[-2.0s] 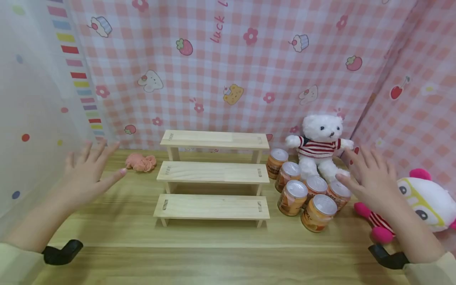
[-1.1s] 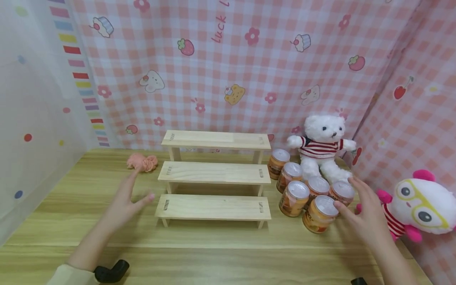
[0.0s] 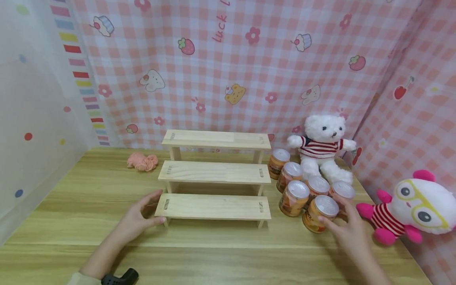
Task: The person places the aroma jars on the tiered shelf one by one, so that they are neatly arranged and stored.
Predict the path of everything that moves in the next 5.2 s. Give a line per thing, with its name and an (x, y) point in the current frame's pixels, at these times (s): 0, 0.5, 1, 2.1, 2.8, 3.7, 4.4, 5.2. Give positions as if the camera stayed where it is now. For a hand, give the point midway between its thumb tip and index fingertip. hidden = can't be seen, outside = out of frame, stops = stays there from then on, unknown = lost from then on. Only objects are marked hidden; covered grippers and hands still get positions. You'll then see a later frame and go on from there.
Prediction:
orange aroma jar with clear lid: (320, 214) (320, 214) (321, 215) (323, 199) (287, 176) (236, 151) (210, 130) (200, 123)
right hand: (320, 203) (318, 203) (319, 204) (321, 190) (285, 168) (235, 142) (210, 122) (200, 115)

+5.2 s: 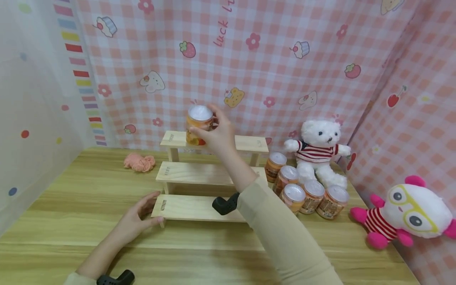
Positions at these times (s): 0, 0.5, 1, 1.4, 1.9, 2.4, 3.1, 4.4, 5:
right hand: (199, 117) (200, 116) (201, 116) (211, 126) (234, 150) (262, 168) (301, 185) (333, 193) (331, 193)

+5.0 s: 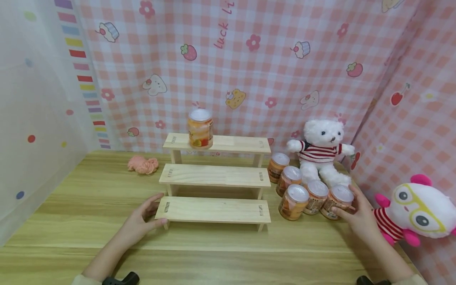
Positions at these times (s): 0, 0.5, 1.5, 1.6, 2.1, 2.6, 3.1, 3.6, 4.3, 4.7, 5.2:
orange aroma jar with clear lid: (336, 203) (336, 202) (345, 206) (347, 205) (346, 201) (328, 191) (300, 174) (274, 154) (253, 131) (243, 128) (237, 130)
right hand: (335, 193) (334, 194) (343, 199) (345, 198) (344, 194) (328, 183) (301, 166) (275, 146) (254, 124) (242, 121) (236, 121)

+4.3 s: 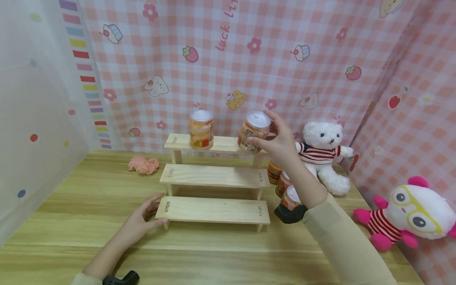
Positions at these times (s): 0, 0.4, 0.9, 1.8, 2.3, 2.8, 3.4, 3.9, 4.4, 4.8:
orange aroma jar with clear lid: (254, 132) (243, 129) (237, 131) stops
right hand: (254, 125) (243, 122) (236, 122) (237, 122) (252, 132) (276, 152) (300, 171) (312, 182) (315, 188) (312, 190)

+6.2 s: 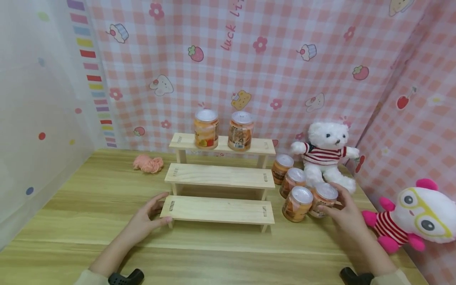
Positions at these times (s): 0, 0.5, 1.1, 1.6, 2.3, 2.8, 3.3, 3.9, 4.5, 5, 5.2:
orange aroma jar with clear lid: (322, 199) (331, 195) (333, 189) (311, 183) (261, 177) (230, 174) (212, 168) (206, 164) stops
right hand: (319, 191) (330, 188) (333, 180) (311, 174) (262, 169) (232, 165) (212, 159) (205, 155) stops

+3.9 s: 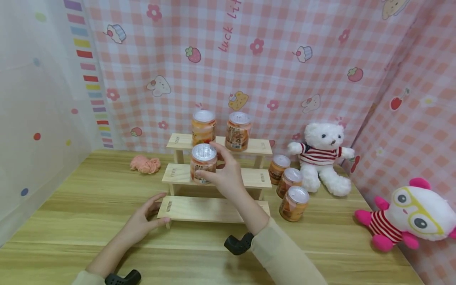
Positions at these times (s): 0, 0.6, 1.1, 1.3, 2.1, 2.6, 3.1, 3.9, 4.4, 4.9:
right hand: (203, 155) (201, 154) (202, 154) (204, 154) (233, 170) (261, 181) (288, 187) (296, 193) (292, 195) (292, 195)

